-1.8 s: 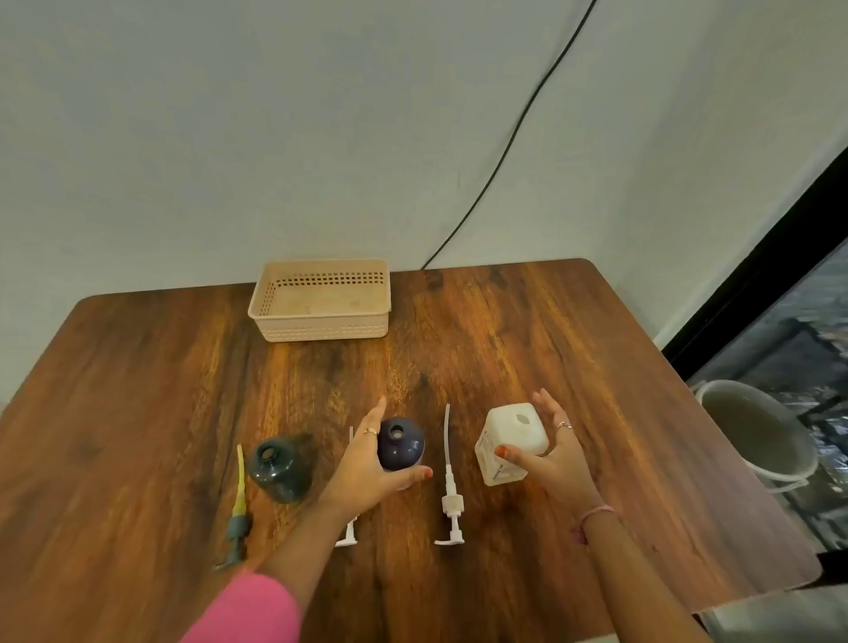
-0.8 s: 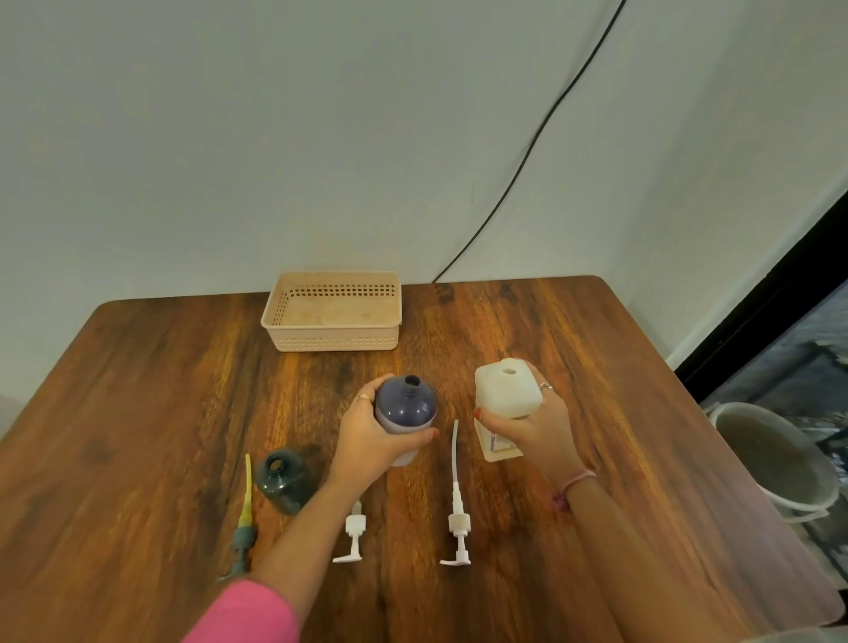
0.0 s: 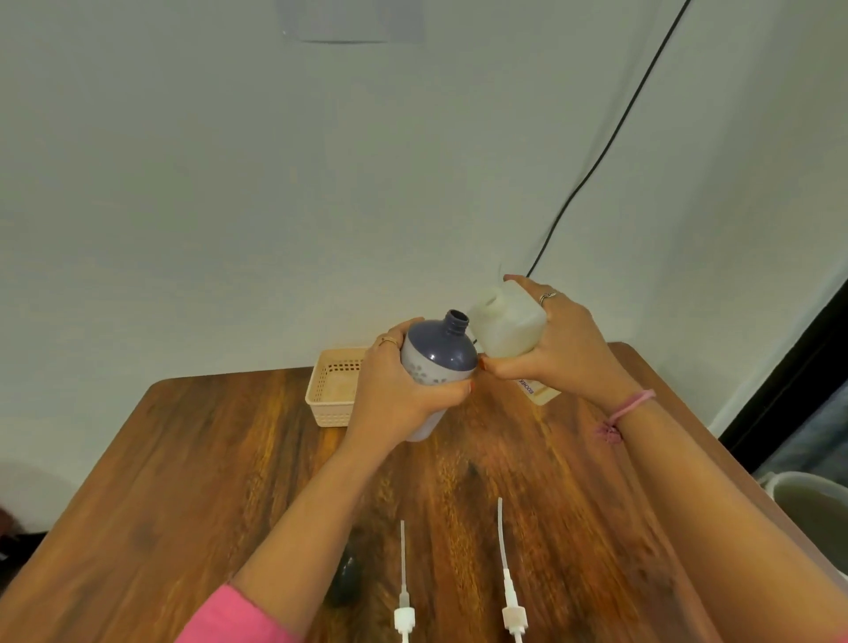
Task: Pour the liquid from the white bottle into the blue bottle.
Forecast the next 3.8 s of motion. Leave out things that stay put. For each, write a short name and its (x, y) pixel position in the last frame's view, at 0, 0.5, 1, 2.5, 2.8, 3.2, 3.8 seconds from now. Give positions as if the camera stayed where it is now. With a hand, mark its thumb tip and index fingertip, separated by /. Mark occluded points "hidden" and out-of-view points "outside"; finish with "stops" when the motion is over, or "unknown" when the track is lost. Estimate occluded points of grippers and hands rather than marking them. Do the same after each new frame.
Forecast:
white plastic bottle: (515, 334) (498, 292) (496, 278) (487, 275) stops
blue bottle with pale label: (436, 371) (422, 348) (416, 348) (405, 352) (402, 352) stops
left hand: (470, 386)/(440, 330) (461, 359)/(420, 294) (453, 358)/(411, 291) (444, 362)/(400, 295) stops
right hand: (482, 365)/(494, 293) (472, 339)/(480, 232) (473, 330)/(475, 215) (470, 330)/(462, 210) (467, 329)/(461, 208) stops

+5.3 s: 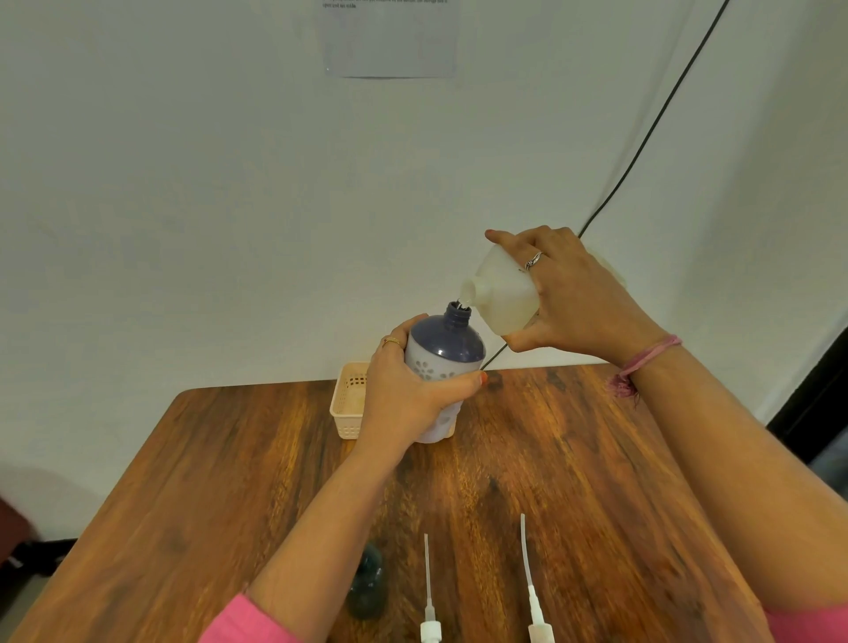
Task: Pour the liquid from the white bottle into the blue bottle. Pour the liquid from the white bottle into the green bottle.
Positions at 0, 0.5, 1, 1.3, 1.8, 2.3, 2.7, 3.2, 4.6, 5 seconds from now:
white plastic bottle: (522, 289) (521, 289) (522, 290) (521, 291) (522, 292) (525, 294) (527, 298) (540, 321) (596, 540) (593, 551)
blue bottle with pale label: (443, 369) (441, 369) (443, 372) (442, 373) (444, 376) (447, 379) (450, 381) (465, 391) (484, 547) (482, 561)
left hand: (482, 379)/(436, 319) (482, 379)/(437, 318) (483, 382)/(438, 322) (483, 381)/(437, 322) (484, 385)/(438, 324) (491, 387)/(442, 326) (494, 388)/(445, 329) (507, 400)/(455, 341) (516, 573)/(465, 519) (514, 583)/(462, 530)
right hand: (508, 340)/(493, 234) (506, 341)/(491, 235) (507, 343)/(491, 237) (507, 343)/(491, 237) (509, 346)/(491, 239) (511, 346)/(495, 239) (515, 348)/(498, 240) (515, 367)/(523, 267) (575, 552)/(596, 497) (575, 567)/(597, 511)

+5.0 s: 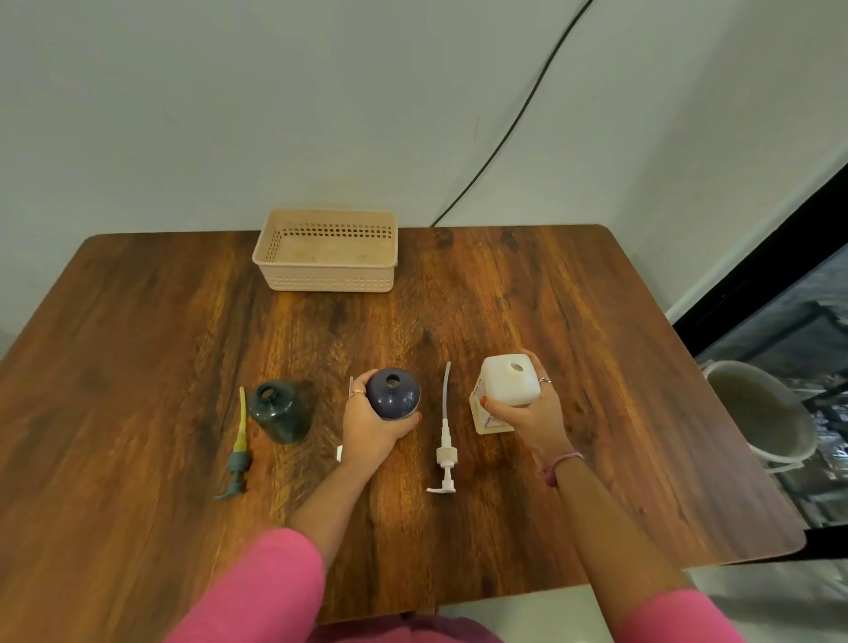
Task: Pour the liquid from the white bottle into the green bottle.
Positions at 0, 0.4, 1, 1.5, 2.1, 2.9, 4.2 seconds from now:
white plastic bottle: (502, 391) (504, 392) (502, 391) (498, 362) (454, 201) (389, 7) outside
green translucent bottle: (280, 412) (280, 412) (276, 405) (269, 362) (300, 222) (256, 71) (200, 31)
left hand: (423, 415)/(379, 371) (397, 425)/(342, 363) (307, 422)/(257, 373) (302, 375)/(258, 330) (345, 239)/(289, 156) (327, 100)/outside (291, 79)/outside
right hand: (482, 403)/(514, 358) (482, 408)/(517, 357) (481, 406)/(514, 361) (475, 370)/(507, 325) (410, 215)/(458, 126) (354, 87)/outside (347, 53)/outside

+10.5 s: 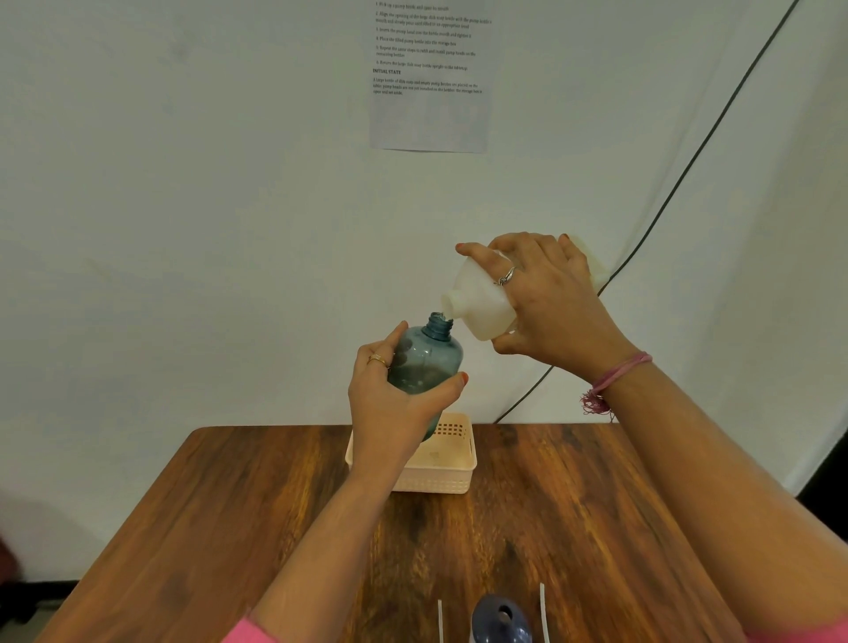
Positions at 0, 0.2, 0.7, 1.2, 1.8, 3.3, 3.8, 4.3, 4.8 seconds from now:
white plastic bottle: (507, 286) (507, 286) (508, 287) (512, 285) (515, 286) (504, 320) (530, 368) (547, 446) (558, 508)
green translucent bottle: (424, 370) (425, 370) (427, 370) (431, 370) (434, 373) (433, 380) (421, 413) (395, 498) (378, 591)
left hand: (461, 379)/(406, 320) (462, 378)/(407, 319) (464, 377)/(407, 318) (467, 377)/(412, 319) (473, 380)/(415, 321) (473, 383)/(414, 331) (457, 423)/(407, 373) (426, 515)/(382, 462) (403, 611)/(367, 560)
right hand: (495, 339)/(470, 245) (495, 338)/(470, 245) (496, 338)/(471, 246) (501, 338)/(475, 245) (504, 338)/(476, 247) (492, 364)/(485, 265) (502, 398)/(530, 307) (517, 474)/(548, 392) (524, 531)/(567, 458)

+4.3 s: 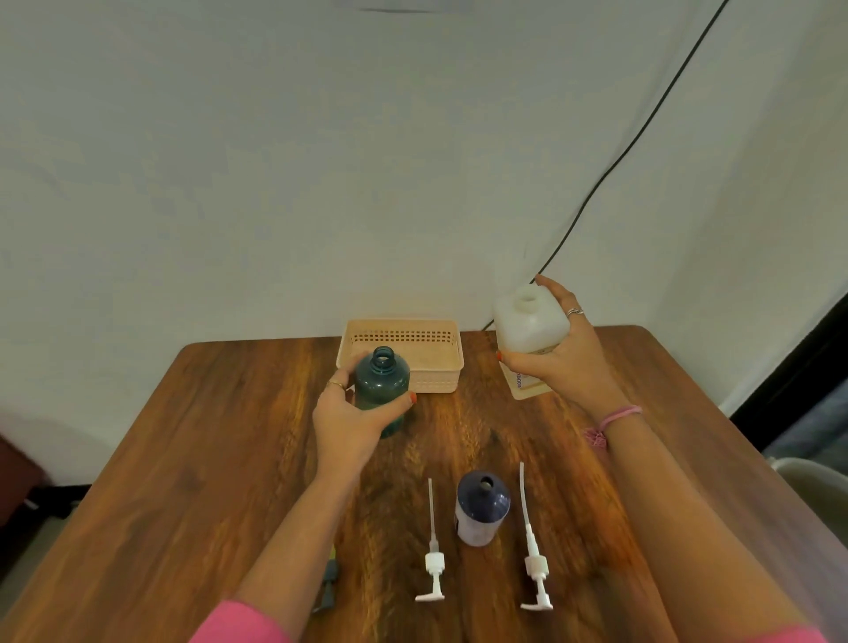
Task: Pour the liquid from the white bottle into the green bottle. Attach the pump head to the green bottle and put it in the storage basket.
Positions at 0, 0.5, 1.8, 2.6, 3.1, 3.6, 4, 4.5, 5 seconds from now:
white plastic bottle: (530, 338) (538, 395) (596, 469) (602, 492) stops
green translucent bottle: (382, 388) (372, 470) (373, 498) stops
green pump head with yellow tube: (330, 567) (330, 567) (330, 567) (330, 567) (330, 567) (329, 561) (336, 551) (332, 519) (354, 454)
left hand: (412, 401)/(367, 357) (395, 484)/(360, 446) (429, 543)/(372, 527) (416, 541)/(360, 534) (332, 558)/(292, 547) (328, 572)/(325, 580) (346, 556)/(326, 558) (346, 534)/(332, 530) (317, 476)/(331, 470)
right hand: (499, 360)/(533, 282) (505, 413)/(549, 347) (573, 478)/(613, 439) (587, 497)/(632, 451) (514, 477)/(538, 433) (410, 495)/(409, 459) (370, 524)/(361, 495) (352, 540)/(332, 513) (371, 463)/(358, 438)

